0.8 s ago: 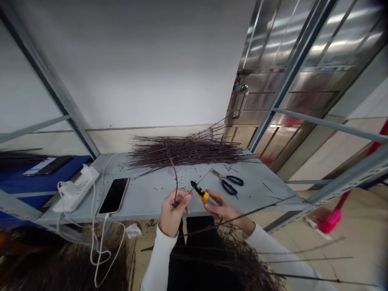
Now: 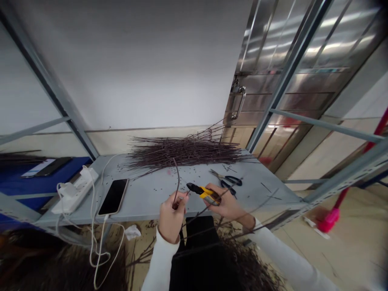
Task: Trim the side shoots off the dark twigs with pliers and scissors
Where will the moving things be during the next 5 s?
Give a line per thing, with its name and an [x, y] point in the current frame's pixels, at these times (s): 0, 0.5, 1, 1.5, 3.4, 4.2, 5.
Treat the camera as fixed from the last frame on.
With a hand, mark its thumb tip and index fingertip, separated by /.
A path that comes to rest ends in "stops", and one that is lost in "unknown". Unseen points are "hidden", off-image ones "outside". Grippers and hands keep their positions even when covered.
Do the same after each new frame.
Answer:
yellow-handled cutting pliers: [206, 193] [261, 183] [214, 181] [203, 195] [204, 198] hidden [202, 186]
dark branched twig: [175, 203] [166, 204] [164, 213] [168, 215] [171, 213] [156, 209] [159, 204]
left hand: [187, 196]/[187, 201] [179, 194]/[180, 199] [180, 198]/[181, 201] [183, 200]/[185, 201] [184, 201]/[187, 204] [169, 195]/[168, 197] [171, 190]/[170, 193]
right hand: [204, 202]/[205, 197] [260, 176]/[256, 180] [208, 181]/[210, 183] [201, 207]/[199, 203] [202, 205]/[204, 204] unknown

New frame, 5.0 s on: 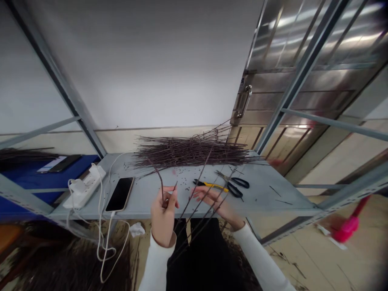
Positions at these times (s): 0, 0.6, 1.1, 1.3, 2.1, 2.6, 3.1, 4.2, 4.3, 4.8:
dark-handled scissors: [232, 183] [232, 183] [232, 183] [232, 183] [232, 183] [232, 183] [232, 183] [236, 179] [240, 176] [249, 148]
dark branched twig: [165, 203] [165, 201] [166, 202] [173, 204] [175, 201] [182, 192] [180, 192] [177, 202] [176, 203] [177, 207]
left hand: [177, 190]/[176, 193] [175, 190]/[175, 191] [177, 189]/[177, 191] [184, 193]/[184, 193] [177, 191]/[182, 188] [200, 212]/[182, 179] [184, 186]/[186, 185] [185, 196]/[186, 199] [185, 197]/[186, 199] [185, 202]/[186, 204]
right hand: [201, 195]/[193, 190] [198, 211]/[191, 208] [190, 208]/[187, 206] [185, 202]/[184, 198] [187, 181]/[188, 180] [187, 172]/[190, 170] [185, 175]/[187, 172] [242, 186]/[239, 178] [246, 183]/[243, 174] [239, 151]/[249, 147]

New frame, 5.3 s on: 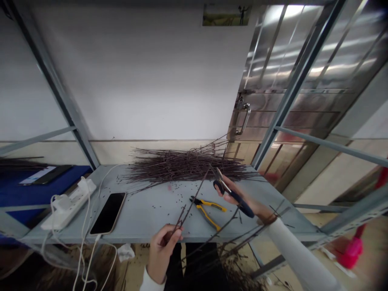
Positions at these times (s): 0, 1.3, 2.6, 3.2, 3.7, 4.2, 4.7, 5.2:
dark-handled scissors: [229, 192] [236, 207] [230, 223] [231, 222] [231, 229] [229, 234] [240, 242] [274, 203]
dark branched twig: [171, 234] [171, 245] [186, 216] [188, 220] [193, 223] [189, 219] [190, 222] [176, 216]
left hand: [179, 230]/[181, 232] [179, 240]/[182, 245] [203, 207]/[204, 212] [203, 209]/[204, 215] [200, 209]/[204, 212] [197, 209]/[200, 214] [196, 209]/[199, 211] [186, 203]/[189, 205]
right hand: [222, 197]/[218, 189] [220, 209]/[233, 203] [219, 226]/[230, 217] [220, 219]/[237, 214] [219, 221]/[232, 216] [217, 219]/[233, 216] [221, 221]/[238, 215] [262, 199]/[272, 201]

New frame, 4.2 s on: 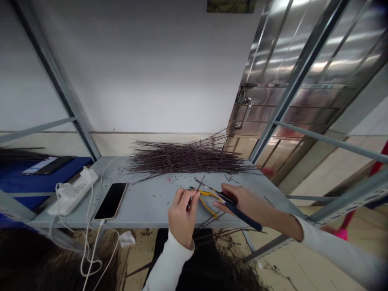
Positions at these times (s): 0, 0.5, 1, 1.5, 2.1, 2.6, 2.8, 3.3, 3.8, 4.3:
yellow-handled cutting pliers: [206, 199] [206, 199] [206, 199] [206, 199] [204, 197] [210, 189] hidden hidden hidden hidden
dark-handled scissors: [227, 202] [237, 205] [268, 190] [243, 199] [249, 204] stops
dark branched twig: [189, 205] [189, 207] [177, 201] [175, 200] [181, 203] [180, 202] [179, 202] [182, 203] stops
left hand: [196, 195]/[199, 200] [196, 195]/[198, 197] [187, 189]/[189, 192] [184, 190]/[186, 192] [190, 193]/[192, 196] [189, 192]/[191, 196] [188, 191]/[189, 194] [192, 195]/[194, 197] [193, 195]/[192, 203] [192, 194]/[192, 200]
right hand: [215, 205]/[230, 202] [218, 207]/[234, 201] [257, 190]/[267, 191] [241, 199]/[245, 199] [202, 209]/[201, 194] [208, 193]/[203, 189] [211, 200]/[205, 192] [212, 200]/[207, 192] [211, 197]/[205, 183] [206, 199]/[203, 189]

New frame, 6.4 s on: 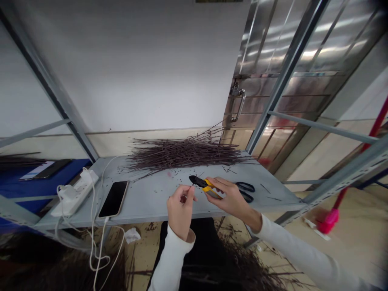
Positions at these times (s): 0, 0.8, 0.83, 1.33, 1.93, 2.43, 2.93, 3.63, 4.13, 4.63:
yellow-handled cutting pliers: [207, 185] [212, 190] [212, 190] [216, 186] [219, 193] [223, 201] [217, 194] [212, 195] [214, 195] [221, 195]
dark branched twig: [184, 197] [188, 196] [188, 196] [189, 197] [192, 199] [197, 202] [192, 201] [193, 201] [194, 199] [191, 200]
left hand: [193, 187]/[195, 195] [197, 188]/[199, 194] [197, 188]/[199, 194] [199, 188]/[200, 195] [205, 191]/[205, 198] [210, 193]/[210, 206] [201, 192]/[202, 204] [200, 190]/[203, 201] [204, 189]/[205, 201] [205, 193]/[201, 206]
right hand: [207, 191]/[203, 181] [212, 198]/[205, 197] [212, 198]/[205, 196] [218, 192]/[209, 180] [220, 200]/[215, 203] [225, 199]/[218, 206] [216, 202]/[210, 199] [211, 199]/[208, 189] [212, 201]/[206, 199] [220, 203]/[215, 200]

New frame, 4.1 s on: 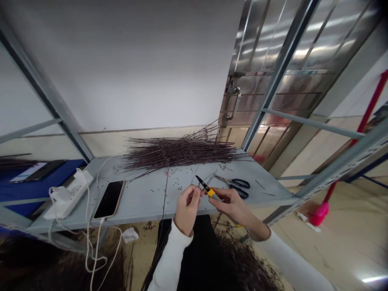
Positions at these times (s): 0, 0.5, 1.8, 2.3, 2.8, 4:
yellow-handled cutting pliers: [210, 192] [216, 193] [216, 191] [212, 190] [216, 204] [219, 191]
right hand: [208, 199]/[203, 197] [215, 201]/[211, 198] [215, 199]/[210, 192] [210, 196]/[210, 190] [213, 199]/[206, 204] [217, 197]/[216, 185]

